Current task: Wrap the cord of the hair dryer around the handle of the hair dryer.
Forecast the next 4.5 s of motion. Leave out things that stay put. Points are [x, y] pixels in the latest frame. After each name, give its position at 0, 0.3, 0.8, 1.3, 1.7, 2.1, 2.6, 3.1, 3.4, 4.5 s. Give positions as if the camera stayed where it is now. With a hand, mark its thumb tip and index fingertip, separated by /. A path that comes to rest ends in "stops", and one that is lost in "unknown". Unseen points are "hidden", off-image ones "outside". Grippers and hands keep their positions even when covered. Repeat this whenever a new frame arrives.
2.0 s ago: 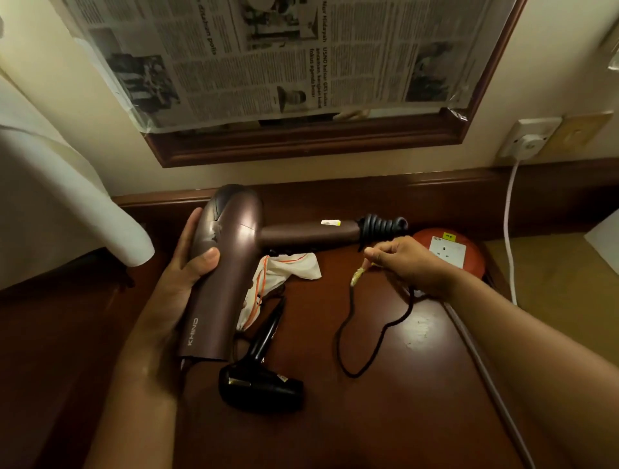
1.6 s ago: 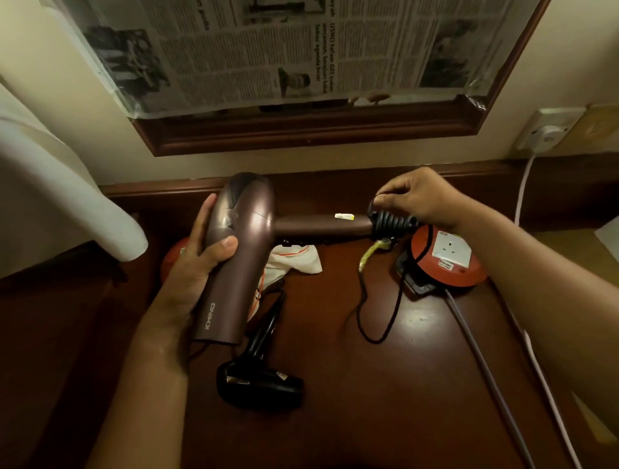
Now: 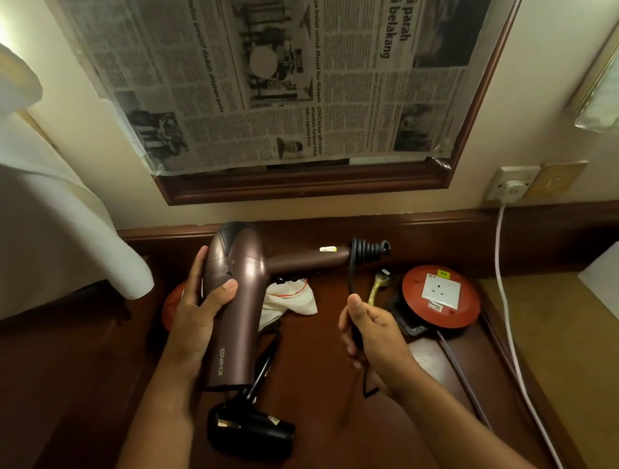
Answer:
metallic brown hair dryer with cord: [244, 285] [239, 287] [229, 293] [229, 292] [233, 291] [242, 283] [240, 289] [241, 293] [238, 294] [223, 300]
left hand: [243, 285]/[211, 242] [230, 287]/[209, 245] unknown
right hand: [350, 297]/[338, 328] [348, 300]/[337, 318] [343, 277]/[344, 297] [353, 243]/[355, 248] [355, 236]/[352, 233] [368, 254]/[357, 249] [358, 293]/[343, 297] [347, 301]/[335, 320] [342, 302]/[325, 316] [366, 281]/[360, 282]

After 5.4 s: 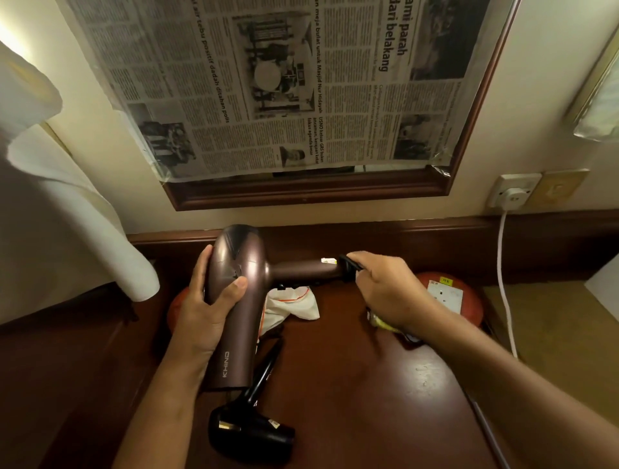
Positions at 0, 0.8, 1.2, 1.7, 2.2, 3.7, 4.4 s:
metallic brown hair dryer with cord: [244, 288] [237, 296] [238, 298] [237, 302] [234, 303] [247, 282] [242, 291]
left hand: [244, 277]/[214, 241] [229, 285]/[202, 249] [240, 286]/[206, 252] [233, 293]/[213, 258] [225, 296]/[214, 249] [242, 271]/[207, 240] [231, 281]/[207, 250]
right hand: [358, 267]/[345, 269] [343, 302]/[332, 325] [350, 314]/[344, 334] [345, 300]/[344, 325] [361, 285]/[364, 288] [349, 275]/[334, 292] [340, 305]/[324, 311]

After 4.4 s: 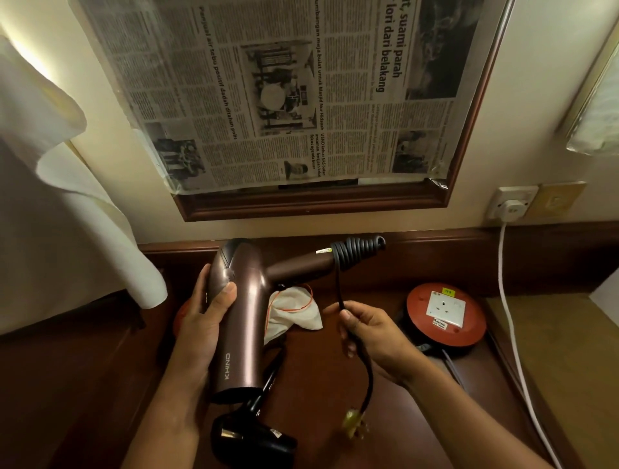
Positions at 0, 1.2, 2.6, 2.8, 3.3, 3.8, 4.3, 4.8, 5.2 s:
metallic brown hair dryer with cord: [247, 297] [260, 311] [252, 298] [253, 295] [248, 300] [246, 301] [245, 300] [259, 303] [261, 300]
left hand: [236, 287]/[214, 257] [265, 304]/[241, 262] [253, 291]/[219, 256] [252, 287]/[218, 256] [247, 291]/[216, 258] [243, 291]/[222, 257] [242, 300]/[229, 253] [267, 293]/[241, 246] [269, 286]/[241, 245]
right hand: [340, 311]/[325, 317] [354, 259]/[358, 262] [361, 287]/[351, 276] [350, 299]/[337, 290] [335, 315]/[332, 345] [340, 308]/[350, 329] [349, 296]/[346, 307] [351, 266]/[350, 264] [347, 263]/[345, 262]

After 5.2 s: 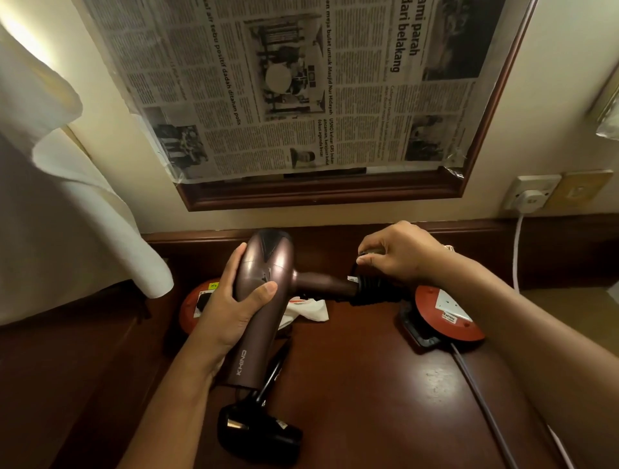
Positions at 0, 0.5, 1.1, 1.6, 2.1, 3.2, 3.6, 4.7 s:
metallic brown hair dryer with cord: [266, 295] [262, 278] [262, 279] [254, 291] [263, 311] [337, 403] [339, 406] [342, 399]
left hand: [275, 281]/[245, 237] [272, 269]/[230, 233] [262, 268]/[227, 237] [255, 280]/[232, 251] [260, 307]/[254, 266] [336, 391]/[313, 374] [346, 394]/[314, 375] [345, 404]/[314, 374]
right hand: [356, 257]/[354, 256] [354, 276]/[341, 265] [343, 297]/[328, 312] [338, 304]/[342, 323] [373, 335]/[370, 329] [409, 434]/[414, 428] [405, 460]/[419, 451] [402, 461]/[425, 436]

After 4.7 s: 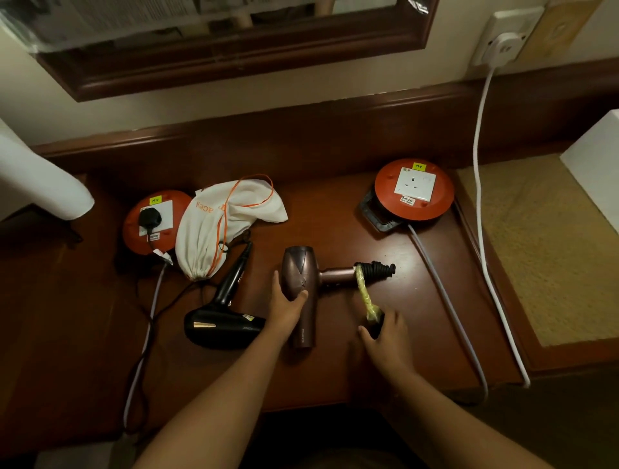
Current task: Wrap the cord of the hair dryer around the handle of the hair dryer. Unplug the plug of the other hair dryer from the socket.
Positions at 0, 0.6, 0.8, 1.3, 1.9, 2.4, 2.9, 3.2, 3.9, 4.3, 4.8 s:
left hand: [306, 291]/[274, 270] [296, 299]/[278, 273] [283, 296]/[269, 271] [210, 291]/[206, 275] [137, 245]/[133, 233] [148, 222]/[139, 207] [156, 229]/[144, 214] [158, 236]/[145, 222] [158, 236]/[146, 222] [158, 237]/[146, 223] [144, 247]/[132, 221]
right hand: [360, 327]/[380, 305] [358, 312]/[379, 283] [340, 299]/[359, 268] [262, 279]/[276, 251] [163, 238]/[176, 216] [159, 218]/[166, 201] [170, 228]/[170, 210] [173, 235]/[171, 219] [172, 234]/[170, 218] [170, 235]/[170, 219] [148, 242]/[150, 219]

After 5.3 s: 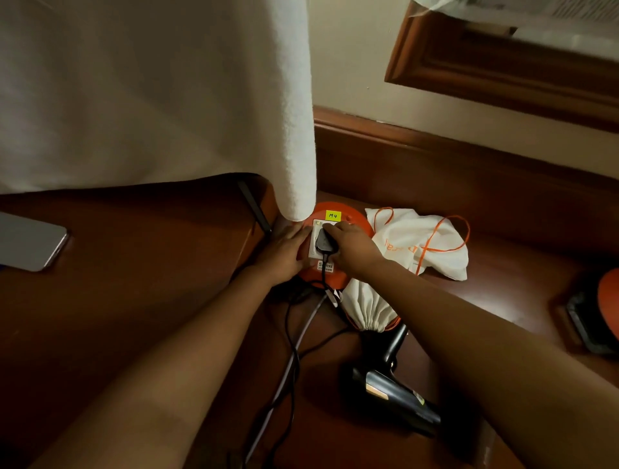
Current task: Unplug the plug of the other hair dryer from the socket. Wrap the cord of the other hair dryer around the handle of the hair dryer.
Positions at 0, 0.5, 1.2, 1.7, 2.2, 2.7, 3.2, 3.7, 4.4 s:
black hair dryer with cord: [393, 389] [393, 389] [392, 389] [389, 390] [375, 373] [386, 390] [371, 404] [380, 466] outside
left hand: [316, 257]/[310, 219] [316, 257]/[310, 219] [315, 259]/[310, 221] [339, 264]/[330, 247] [284, 321]/[271, 303] [300, 347]/[271, 313] [451, 394]/[412, 365] [526, 411]/[529, 405] [430, 387]/[422, 368]
right hand: [332, 256]/[326, 223] [334, 251]/[326, 223] [342, 250]/[334, 221] [344, 278]/[352, 231] [371, 395]/[383, 358] [392, 461]/[409, 388] outside/[409, 423] [546, 369]/[560, 302] outside

